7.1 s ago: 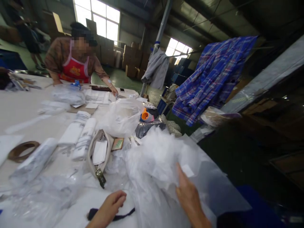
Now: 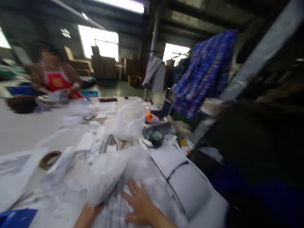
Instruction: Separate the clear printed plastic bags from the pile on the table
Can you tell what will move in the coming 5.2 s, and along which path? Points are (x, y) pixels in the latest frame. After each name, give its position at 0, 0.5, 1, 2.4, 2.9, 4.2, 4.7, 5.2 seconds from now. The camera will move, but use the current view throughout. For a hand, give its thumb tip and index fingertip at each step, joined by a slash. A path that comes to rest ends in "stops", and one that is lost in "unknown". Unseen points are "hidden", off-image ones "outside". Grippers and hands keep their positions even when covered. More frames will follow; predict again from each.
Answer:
stack of clear printed plastic bags: (126, 187) (114, 206) (114, 186) (116, 194) (114, 195) hidden hidden (97, 197)
right hand: (124, 220)/(120, 196) outside/(118, 200) (113, 197)/(103, 192) (113, 181)/(102, 183) (103, 201)/(106, 201) unknown

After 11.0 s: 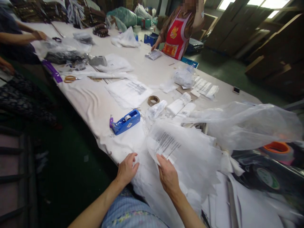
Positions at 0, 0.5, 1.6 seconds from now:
left hand: (137, 164)/(138, 157) (139, 160)/(145, 161) (142, 164)/(141, 161)
right hand: (162, 166)/(157, 157) (159, 165)/(151, 158) (163, 180)/(155, 164)

